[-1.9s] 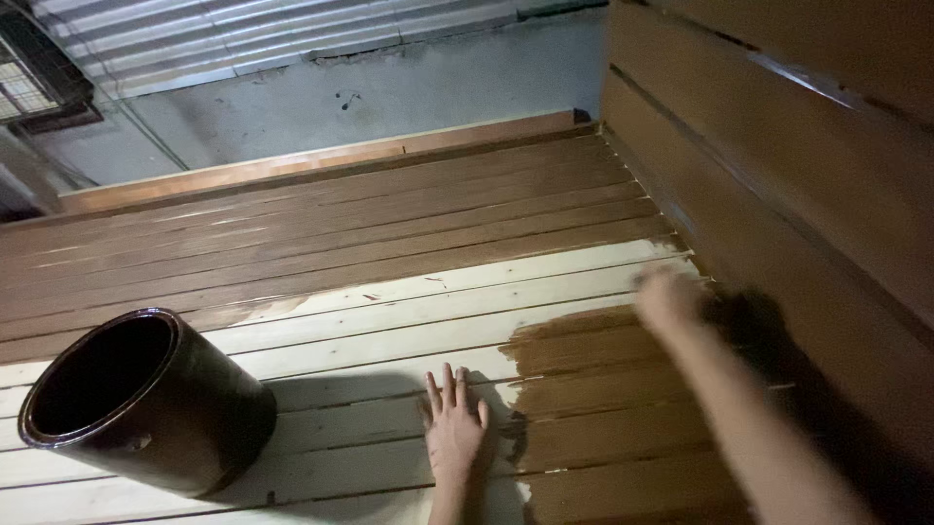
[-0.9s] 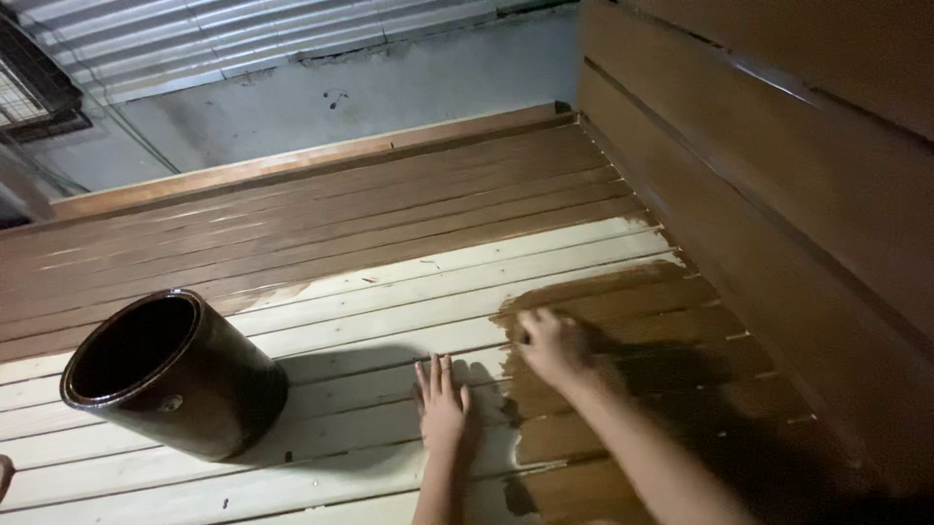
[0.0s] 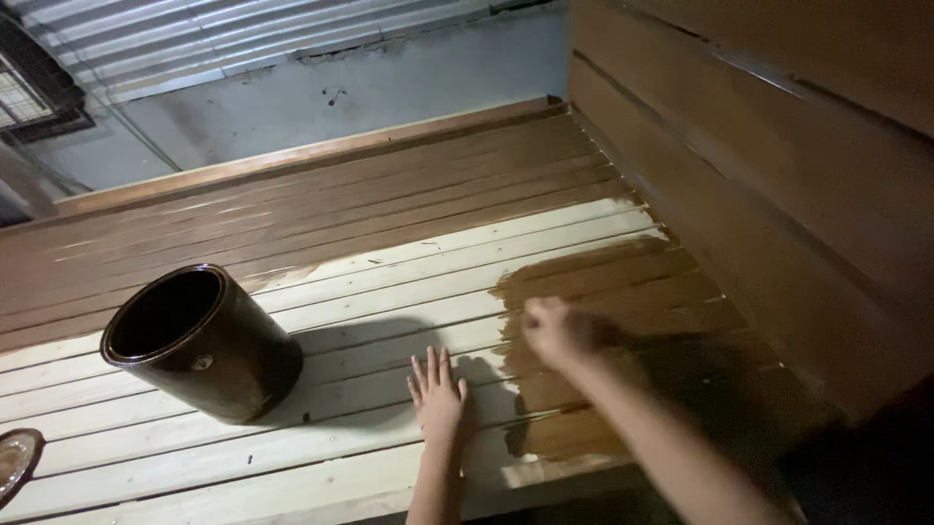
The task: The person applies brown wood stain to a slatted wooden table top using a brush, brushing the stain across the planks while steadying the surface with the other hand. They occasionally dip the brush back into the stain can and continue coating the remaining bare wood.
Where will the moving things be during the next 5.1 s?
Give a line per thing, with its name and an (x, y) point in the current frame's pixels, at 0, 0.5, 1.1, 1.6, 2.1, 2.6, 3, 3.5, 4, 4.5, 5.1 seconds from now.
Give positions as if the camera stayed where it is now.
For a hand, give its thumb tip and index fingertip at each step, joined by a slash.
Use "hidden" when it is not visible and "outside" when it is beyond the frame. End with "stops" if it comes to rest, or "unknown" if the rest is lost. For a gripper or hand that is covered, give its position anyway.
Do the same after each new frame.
paintbrush with yellow and black handle: (533, 322) (715, 293) (544, 345) (677, 315) (619, 353) (623, 348) (577, 361) (663, 353) (683, 364) (524, 374) (717, 314)
left hand: (464, 379)/(441, 344) (464, 382)/(443, 349) (459, 387)/(439, 356) (461, 387)/(441, 355) (451, 393)/(430, 363) (450, 395)/(430, 365) (460, 404)/(441, 370) (459, 407)/(437, 376) (452, 406)/(429, 378) stops
right hand: (534, 318)/(540, 322) (702, 278)/(711, 274) (540, 331)/(545, 339) (674, 321)/(677, 311) (619, 332)/(627, 336) (623, 355)/(626, 336) (582, 337)/(592, 342) (658, 356)/(663, 344) (689, 340)/(703, 343) (526, 370)/(533, 374) (707, 318)/(713, 298)

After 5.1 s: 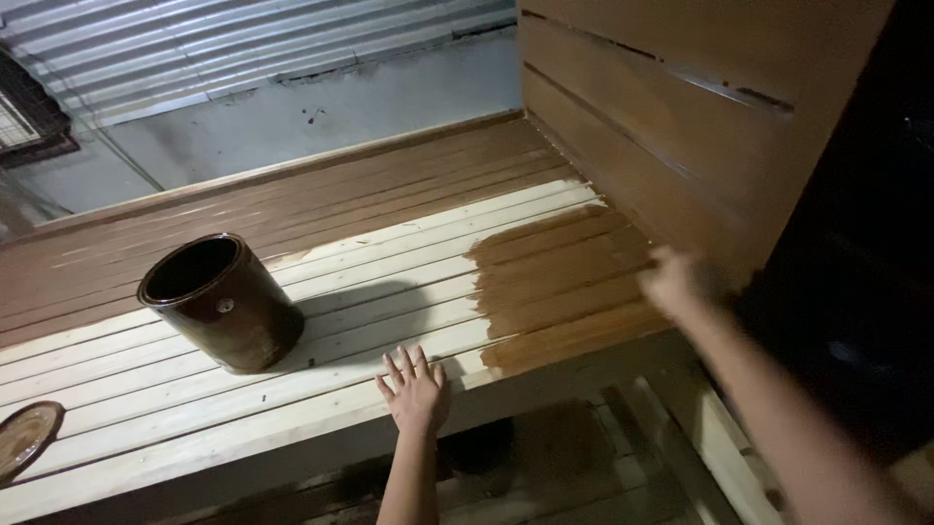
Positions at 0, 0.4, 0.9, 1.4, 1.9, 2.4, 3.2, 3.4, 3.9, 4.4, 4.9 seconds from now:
paintbrush with yellow and black handle: (657, 271) (606, 306) (641, 285) (641, 287) (600, 288) (674, 279) (556, 304) (608, 286) (651, 268) (644, 281) (614, 284)
left hand: (437, 366)/(414, 345) (457, 358)/(432, 332) (465, 340)/(437, 310) (470, 336)/(442, 308) (470, 332)/(441, 302) (453, 338)/(423, 308) (439, 330)/(405, 302) (438, 333)/(405, 304) (460, 323)/(429, 291) (452, 329)/(422, 298) (471, 324)/(441, 293)
right hand: (649, 276)/(652, 259) (606, 283)/(616, 286) (635, 290)/(640, 270) (631, 273)/(639, 263) (595, 290)/(600, 274) (673, 259)/(685, 255) (548, 287)/(566, 295) (595, 267)/(613, 273) (632, 266)/(650, 268) (642, 265)/(651, 270) (607, 281)/(616, 286)

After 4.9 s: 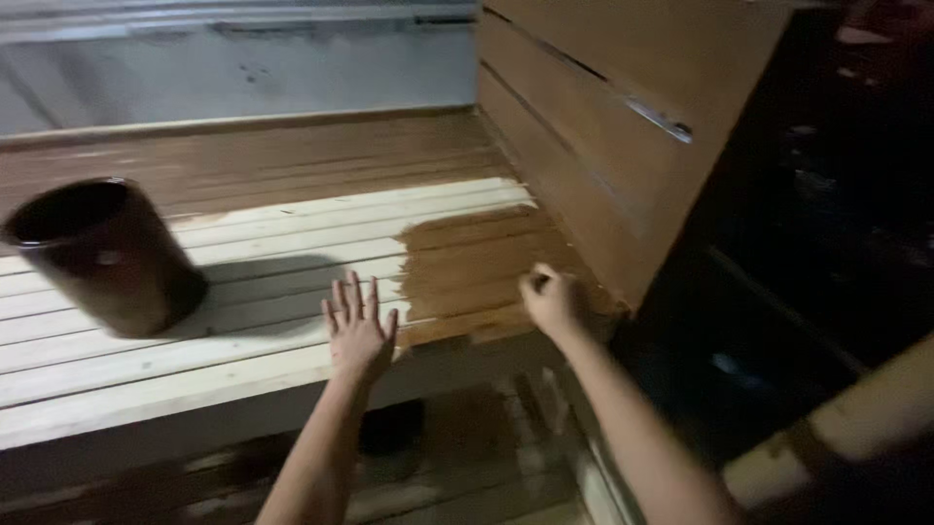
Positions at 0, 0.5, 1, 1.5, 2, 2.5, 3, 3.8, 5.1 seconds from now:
paintbrush with yellow and black handle: (539, 283) (570, 281) (585, 282) (604, 267) (433, 316) (601, 282) (417, 318) (469, 248) (195, 196)
left hand: (396, 308)/(369, 274) (381, 310)/(355, 274) (389, 306)/(363, 273) (398, 310)/(372, 275) (379, 313)/(354, 280) (372, 318)/(345, 286) (343, 336)/(312, 308) (300, 346)/(258, 318) (186, 291)/(130, 251)
right hand: (533, 279)/(540, 285) (562, 281)/(568, 279) (575, 275)/(585, 280) (583, 264)/(587, 267) (430, 305)/(441, 316) (589, 271)/(596, 274) (415, 302)/(422, 311) (499, 224)/(489, 234) (169, 182)/(193, 171)

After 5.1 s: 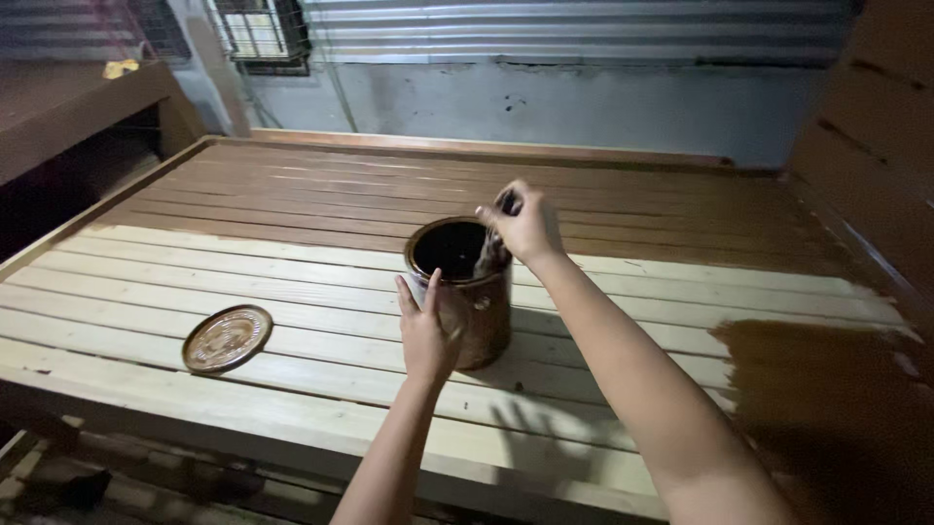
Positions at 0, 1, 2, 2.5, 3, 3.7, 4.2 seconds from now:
paintbrush with yellow and black handle: (498, 230) (482, 229) (515, 231) (506, 234) (513, 251) (575, 244) (784, 287)
left hand: (463, 316)/(435, 270) (425, 312)/(378, 280) (446, 306)/(402, 268) (439, 295)/(408, 248) (448, 299)/(413, 253) (491, 286)/(456, 241) (595, 321)/(571, 276)
right hand: (482, 214)/(503, 207) (493, 211)/(496, 206) (547, 211)/(545, 218) (530, 241)/(523, 235) (539, 264)/(530, 259) (649, 259)/(613, 256) (905, 305)/(830, 294)

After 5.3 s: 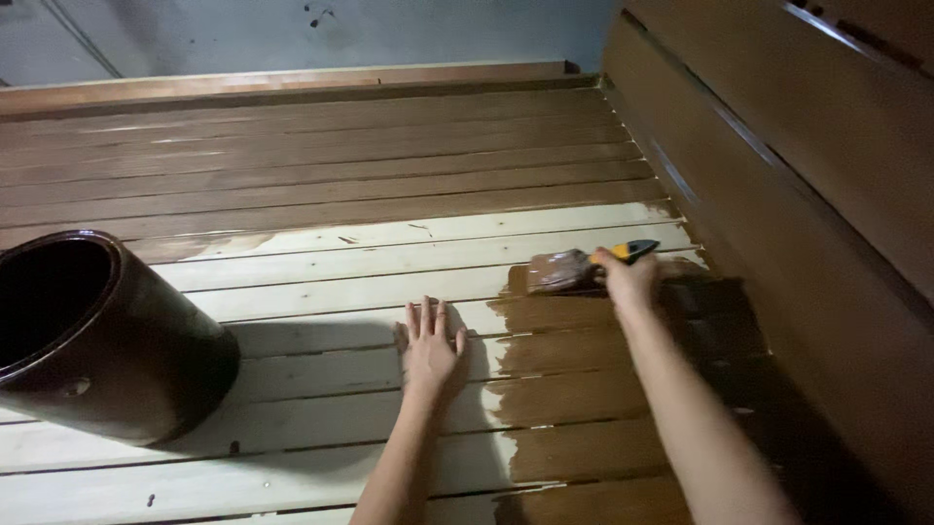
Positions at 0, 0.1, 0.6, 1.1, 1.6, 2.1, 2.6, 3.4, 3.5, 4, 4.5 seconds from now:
paintbrush with yellow and black handle: (590, 262) (618, 260) (532, 248) (696, 236) (533, 273) (542, 260) (546, 268) (537, 254) (577, 239) (666, 245) (570, 257)
left hand: (462, 330)/(439, 300) (461, 330)/(439, 300) (458, 328)/(436, 296) (447, 327)/(427, 296) (437, 323)/(418, 292) (439, 327)/(420, 295) (438, 324)/(420, 293) (439, 321)/(420, 289) (445, 314)/(422, 279) (471, 312)/(461, 267) (489, 315)/(472, 269)
right hand: (599, 252)/(621, 246) (628, 249)/(652, 239) (541, 240)/(545, 244) (685, 223)/(704, 213) (552, 263)/(547, 258) (563, 251)/(566, 250) (566, 261)/(573, 252) (546, 258)/(549, 243) (568, 237)/(583, 232) (641, 246)/(677, 234) (555, 243)/(571, 245)

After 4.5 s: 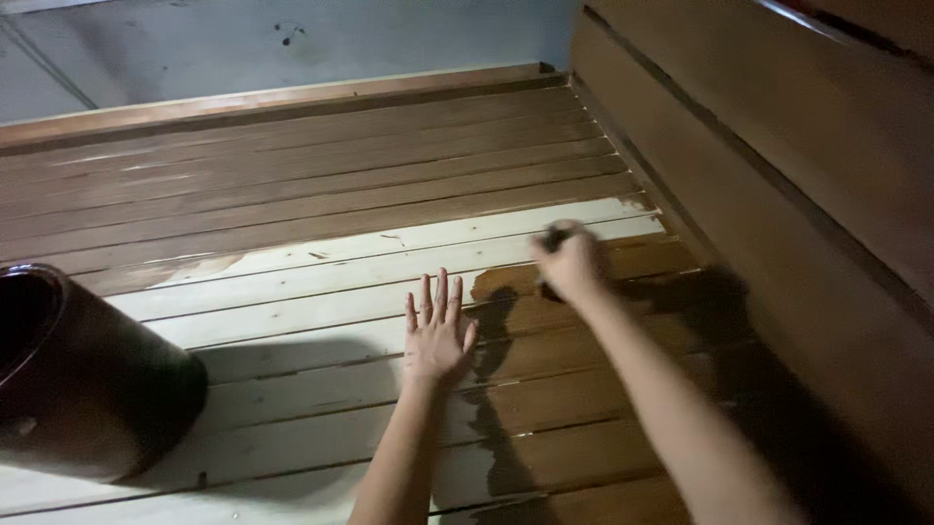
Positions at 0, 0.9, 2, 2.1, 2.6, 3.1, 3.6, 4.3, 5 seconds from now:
paintbrush with yellow and black handle: (552, 257) (650, 224) (679, 223) (609, 249) (610, 256) (685, 223) (588, 246) (571, 234) (515, 226)
left hand: (474, 321)/(453, 276) (478, 314)/(442, 269) (466, 309)/(433, 267) (464, 309)/(432, 267) (455, 312)/(425, 268) (453, 312)/(423, 268) (457, 313)/(428, 268) (459, 310)/(435, 268) (451, 305)/(426, 265)
right hand: (535, 244)/(551, 245) (633, 237)/(660, 222) (657, 229)/(668, 226) (595, 251)/(609, 242) (613, 235)/(632, 231) (670, 218)/(701, 204) (564, 253)/(600, 236) (569, 221)/(590, 219) (506, 213)/(530, 208)

